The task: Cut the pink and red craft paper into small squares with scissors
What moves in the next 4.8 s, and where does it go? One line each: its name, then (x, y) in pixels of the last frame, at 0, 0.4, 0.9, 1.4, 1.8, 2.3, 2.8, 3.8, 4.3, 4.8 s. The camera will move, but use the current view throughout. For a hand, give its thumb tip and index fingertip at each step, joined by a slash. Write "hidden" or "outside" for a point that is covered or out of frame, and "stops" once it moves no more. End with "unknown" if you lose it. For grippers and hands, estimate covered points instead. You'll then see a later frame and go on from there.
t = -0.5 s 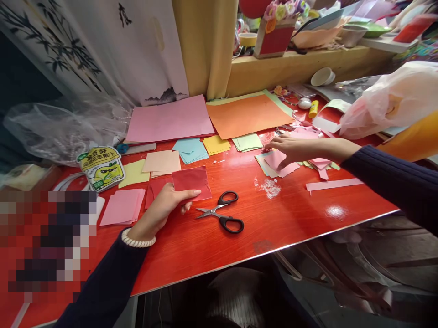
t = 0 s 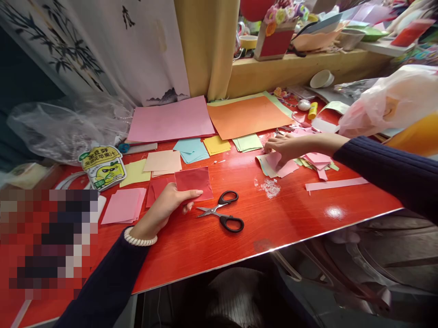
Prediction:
red paper square: (194, 182) (194, 182) (195, 184) (194, 184) (195, 184) (196, 185) (197, 183) (231, 155) (220, 181) (202, 223)
pink paper square: hidden hidden hidden hidden hidden hidden hidden (170, 175) (127, 205) (129, 202)
small stack of pink and green paper squares: (275, 165) (274, 160) (272, 153) (270, 152) (270, 154) (267, 164) stops
left hand: (204, 191)/(190, 206) (204, 192)/(191, 207) (205, 192)/(191, 209) (205, 192)/(191, 209) (205, 193)/(191, 208) (206, 193)/(192, 211) (208, 192)/(194, 211) (161, 185)/(157, 196) (119, 212)/(109, 213) (128, 205)/(124, 198)

